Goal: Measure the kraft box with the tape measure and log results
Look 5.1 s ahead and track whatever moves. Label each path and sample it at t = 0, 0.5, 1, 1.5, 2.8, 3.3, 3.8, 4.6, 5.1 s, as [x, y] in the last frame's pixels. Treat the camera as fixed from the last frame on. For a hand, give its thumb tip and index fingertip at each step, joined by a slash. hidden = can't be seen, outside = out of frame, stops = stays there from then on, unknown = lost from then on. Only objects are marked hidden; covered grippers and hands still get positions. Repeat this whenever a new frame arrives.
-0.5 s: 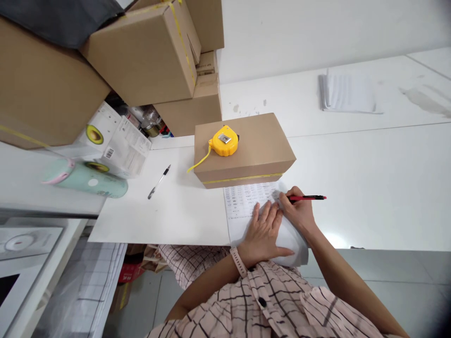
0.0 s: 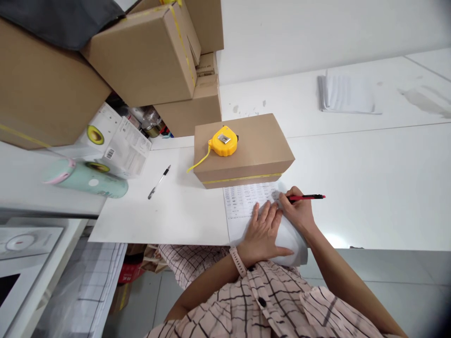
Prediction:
yellow tape measure: [225, 143] [225, 143] [224, 142] [246, 183] [183, 140] [183, 143] [182, 147] [247, 197] [254, 198]
red and black pen: [304, 197] [317, 206] [301, 208] stops
left hand: [299, 254]/[282, 210] [298, 252]/[282, 210] [235, 158]/[219, 139] [256, 201]/[248, 174] [169, 137]/[174, 136] unknown
right hand: [280, 194]/[288, 201] [295, 191]/[297, 192] [317, 198]/[308, 184] [321, 202]/[312, 195] [274, 129]/[276, 129] [272, 130]/[274, 135] [272, 129]/[278, 140] [229, 112]/[237, 121] [230, 115]/[236, 123]

